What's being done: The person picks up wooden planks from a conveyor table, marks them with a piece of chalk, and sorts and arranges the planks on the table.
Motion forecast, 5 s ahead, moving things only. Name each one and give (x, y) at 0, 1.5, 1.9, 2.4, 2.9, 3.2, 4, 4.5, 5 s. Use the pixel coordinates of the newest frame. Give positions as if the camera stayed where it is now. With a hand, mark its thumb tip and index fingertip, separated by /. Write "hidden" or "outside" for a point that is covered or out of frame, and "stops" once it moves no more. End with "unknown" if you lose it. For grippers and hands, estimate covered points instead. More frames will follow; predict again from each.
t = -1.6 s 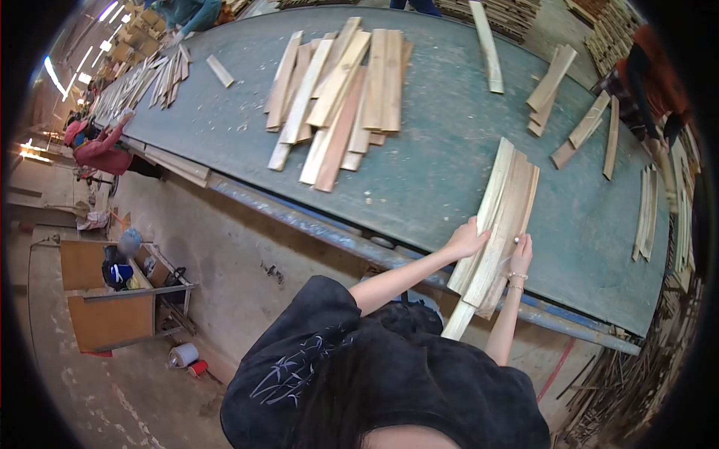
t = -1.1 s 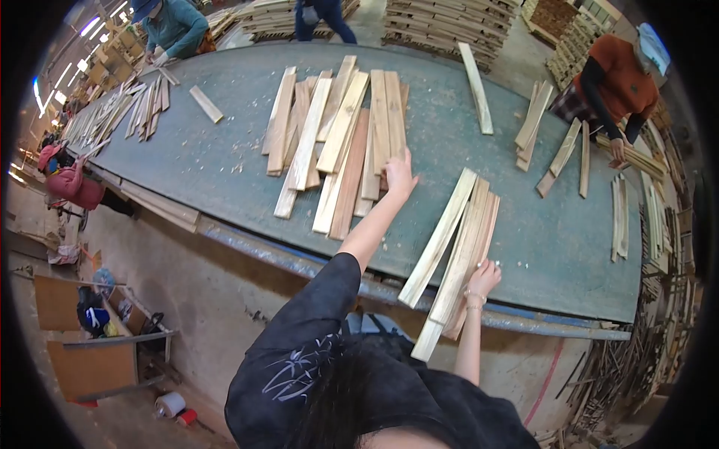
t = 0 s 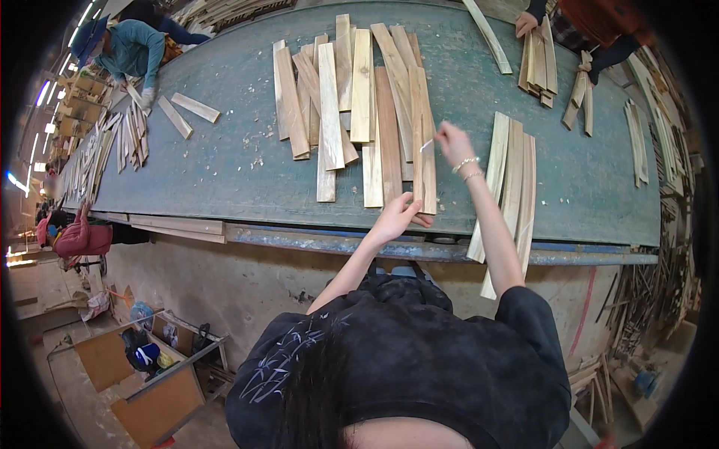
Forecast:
white chalk piece: (437, 136) (441, 205) (429, 206) (468, 264) (454, 253) (443, 203) (440, 178) (454, 218) hidden
cracked brown plank: (424, 140) (429, 180) (421, 203) (420, 205) (419, 179) (432, 196) (434, 196) (299, 154) (259, 284)
left hand: (421, 199)/(423, 207) (383, 245)/(393, 238) (386, 253)/(390, 255) (384, 246)/(391, 253) (377, 212)/(402, 239) (393, 231)/(409, 258) (399, 232)/(418, 262) (304, 238)/(342, 243) (280, 308)/(292, 318)
right hand: (437, 135)/(443, 135) (447, 205)/(447, 208) (436, 203)/(439, 208) (476, 261)/(471, 266) (458, 249)/(456, 255) (447, 201)/(446, 206) (441, 183)/(446, 188) (457, 218)/(457, 226) (382, 226)/(385, 226)

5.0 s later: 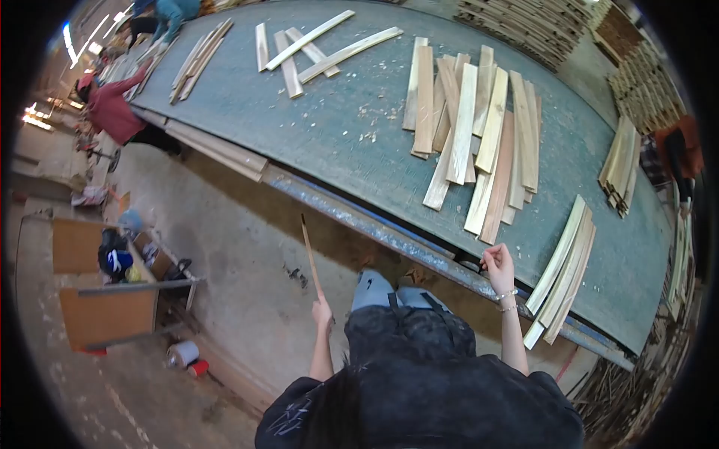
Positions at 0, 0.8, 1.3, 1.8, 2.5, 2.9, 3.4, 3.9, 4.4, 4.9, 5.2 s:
white chalk piece: hidden hidden hidden hidden hidden hidden hidden hidden hidden (360, 93) (360, 69)
long white plank: hidden (310, 37) (310, 37) (310, 37) (310, 37) (305, 36) (266, 58) stops
left hand: (320, 291)/(323, 304) (265, 196)/(292, 196) (86, 224)/(237, 205) outside (276, 66)/(272, 59) (257, 51)/(257, 46) (191, 77)/(190, 75) (182, 86)/(180, 84) (188, 83)/(186, 79) (202, 77)/(200, 71) (205, 76)/(204, 70)
right hand: (486, 252)/(489, 253) (448, 223)/(442, 230) (481, 220)/(471, 226) (551, 172)/(545, 175) (542, 166)/(539, 170) (482, 122)/(478, 129) (354, 46)/(355, 52) (362, 49)/(359, 54) (356, 60)/(354, 64) (361, 92)/(358, 94) (363, 65)/(360, 69)

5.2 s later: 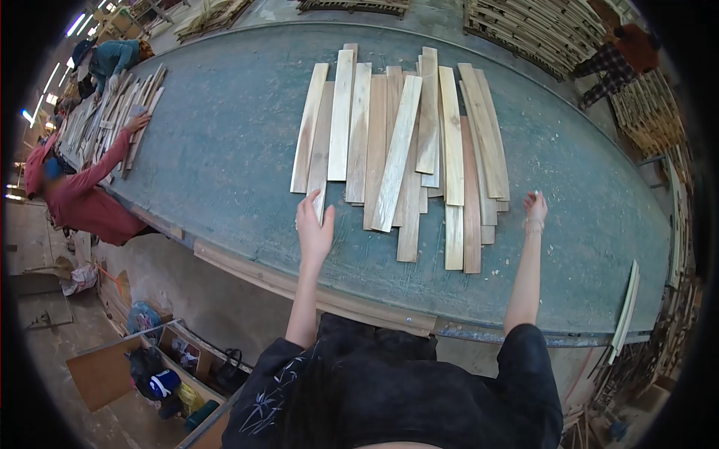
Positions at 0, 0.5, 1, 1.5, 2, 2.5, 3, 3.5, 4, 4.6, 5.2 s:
bunch of pale wooden planks: (626, 311) (626, 311) (626, 311) (626, 311) (630, 313) (620, 304) (613, 289) (577, 281) (538, 271) (538, 273) (543, 276)
white chalk piece: (535, 194) hidden hidden hidden hidden hidden hidden hidden hidden hidden (492, 302)
tan wooden plank: (484, 129) (484, 129) (484, 129) (484, 129) (484, 129) (484, 129) (484, 129) (484, 129) (376, 128) (404, 189) (421, 261)
left hand: (329, 208)/(317, 192) (264, 173)/(256, 161) (288, 125)/(283, 113) (407, 167)/(404, 142) (621, 362)/(626, 360) (659, 363)/(665, 354) unknown
right hand: (539, 191)/(532, 191) (515, 149)/(507, 154) (424, 147)/(422, 149) (468, 207)/(462, 207) (628, 343)/(625, 342) (632, 319)/(629, 320) (628, 304)/(624, 306) (594, 307)/(588, 308) (560, 297)/(553, 300) (557, 294)/(552, 294) (501, 294)/(498, 295)

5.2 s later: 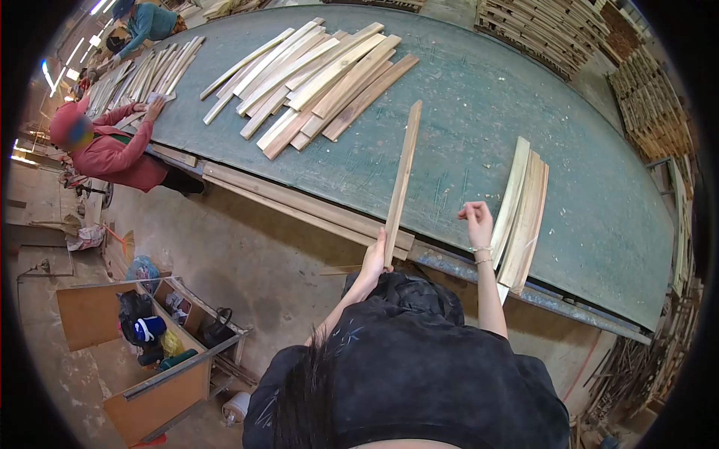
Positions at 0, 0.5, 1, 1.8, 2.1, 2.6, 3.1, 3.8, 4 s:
white chalk piece: (462, 213) (448, 225) (414, 193) (396, 198) (389, 200) (414, 208) (427, 192) (382, 156) (443, 96)
tan wooden plank: (402, 183) (412, 192) (404, 197) (390, 166) (393, 167) (417, 174) (483, 204) stops
brown plank with dark knot: (370, 97) (370, 97) (370, 97) (370, 97) (371, 92) (371, 85) (353, 131) (391, 122) (449, 72)
left hand: (381, 229)/(393, 252) (405, 241)/(393, 237) (396, 248)/(390, 244) (321, 153)/(318, 141) (340, 141)/(335, 117) (330, 129)/(337, 107) (329, 165)/(341, 179) (333, 142)/(323, 133) (335, 115)/(326, 94)
right hand: (469, 205)/(467, 207) (451, 219)/(452, 219) (412, 193)/(419, 192) (383, 192)/(376, 191) (389, 196)/(378, 193) (415, 205)/(404, 200) (431, 185)/(426, 185) (391, 148)/(386, 158) (450, 88)/(447, 96)

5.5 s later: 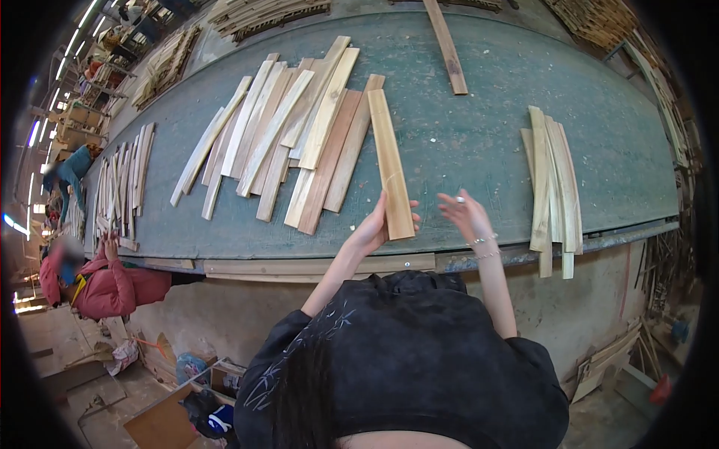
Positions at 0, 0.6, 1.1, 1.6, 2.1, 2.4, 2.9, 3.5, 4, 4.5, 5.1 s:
white chalk piece: (460, 200) (401, 196) (561, 225) (459, 195) (414, 170) (400, 136) (387, 141) (420, 77) (363, 190) (496, 230) (363, 187)
light tan wooden plank: (391, 164) (388, 170) (543, 178) (523, 170) stops
golden brown plank: (353, 146) (353, 146) (360, 132) (356, 151) (383, 173) (383, 173) (385, 166) (432, 39) (437, 43) stops
reddish wooden plank: (330, 161) (330, 161) (330, 161) (330, 161) (330, 161) (330, 161) (330, 161) (321, 156) (330, 175) (486, 182) (520, 196)
yellowish plank with small knot: (329, 108) (329, 108) (329, 108) (329, 108) (329, 108) (329, 108) (329, 108) (329, 108) (329, 108) (331, 107) (326, 160)
left hand: (383, 191)/(415, 203) (387, 212)/(407, 232) (344, 194)/(332, 173) (340, 191)/(371, 196) (392, 230)/(385, 227) (387, 229)/(387, 230) (382, 216)/(380, 212) (317, 222)/(301, 197) (320, 217)/(337, 216) (319, 166)/(301, 145) (309, 197)/(336, 208)
right hand: (464, 191)/(452, 194) (398, 191)/(389, 201) (562, 217)/(560, 223) (465, 186)/(458, 192) (415, 167)/(413, 174) (401, 135)/(403, 139) (389, 134)/(386, 145) (419, 68)/(417, 76) (367, 185)/(361, 195) (502, 225)/(497, 226) (364, 179)/(367, 179)

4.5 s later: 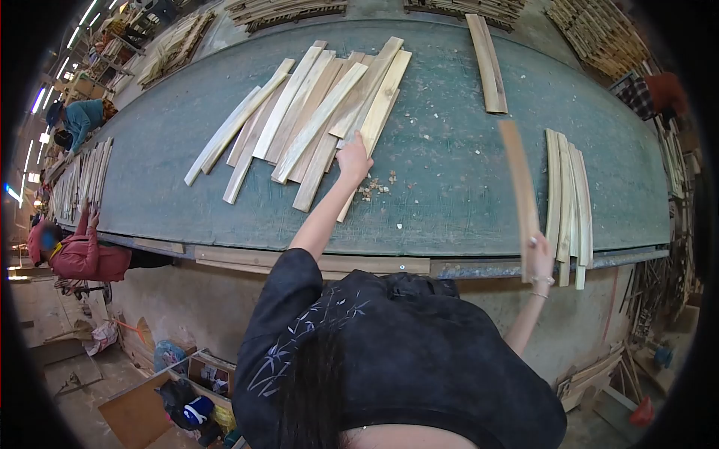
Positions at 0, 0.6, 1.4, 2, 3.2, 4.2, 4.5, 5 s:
white chalk piece: (532, 240) (427, 187) (427, 187) (476, 96) (430, 167) (396, 167) (417, 108) (369, 134)
reddish wooden plank: (522, 196) (547, 213) stops
yellowish plank with small knot: (383, 104) (388, 155) (410, 178) (465, 71) (467, 83) stops
pale beige plank: hidden (379, 115) (379, 115) (382, 108) (422, 141) (452, 78) stops
cream plank with brown knot: (354, 180) (354, 180) (354, 180) (354, 180) (359, 141) (392, 176) (410, 117) (386, 34)
gray-brown streaked plank: (366, 86) (366, 86) (366, 86) (366, 86) (366, 86) (366, 86) (367, 87) (358, 121)
left hand: (371, 161)/(354, 137) (377, 190)/(402, 205) (398, 207)/(423, 244) (378, 162)/(366, 141) (355, 197)/(337, 172) (374, 225)/(357, 214) (353, 133)/(342, 110) (349, 174)/(356, 177)
right hand: (539, 236)/(532, 237) (430, 179)/(431, 180) (431, 184)/(429, 192) (477, 92)/(480, 102) (431, 161)/(430, 172) (397, 158)/(392, 167) (419, 101)/(417, 113) (372, 128)/(367, 137)

